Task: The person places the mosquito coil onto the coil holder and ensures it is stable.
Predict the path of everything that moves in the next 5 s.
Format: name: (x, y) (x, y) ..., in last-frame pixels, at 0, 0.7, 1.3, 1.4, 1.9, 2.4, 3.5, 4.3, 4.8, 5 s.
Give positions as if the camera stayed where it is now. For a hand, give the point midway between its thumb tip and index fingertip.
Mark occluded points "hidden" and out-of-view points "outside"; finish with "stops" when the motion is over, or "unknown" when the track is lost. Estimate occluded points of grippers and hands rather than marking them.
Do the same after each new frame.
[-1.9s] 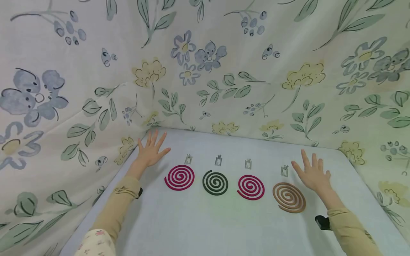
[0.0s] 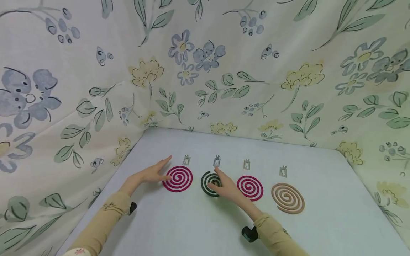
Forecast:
magenta spiral mosquito coil: (178, 178) (178, 178) (178, 178) (178, 178) (179, 179) (181, 178) (190, 161) (191, 151) stops
left hand: (170, 167) (172, 175) (169, 177) (169, 177) (170, 176) (171, 175) (176, 158) (177, 150) stops
right hand: (211, 176) (192, 184) (189, 184) (189, 185) (190, 184) (191, 183) (201, 164) (202, 156) stops

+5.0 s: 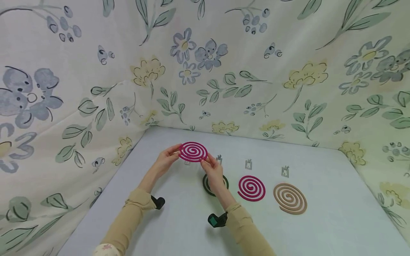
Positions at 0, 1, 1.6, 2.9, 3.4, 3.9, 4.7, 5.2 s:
left hand: (179, 149) (176, 155) stops

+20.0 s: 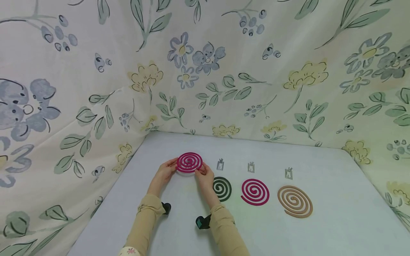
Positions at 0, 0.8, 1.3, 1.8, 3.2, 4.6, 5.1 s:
right hand: (198, 168) (198, 168) (198, 168) (198, 168) (198, 169) (199, 172) (210, 175)

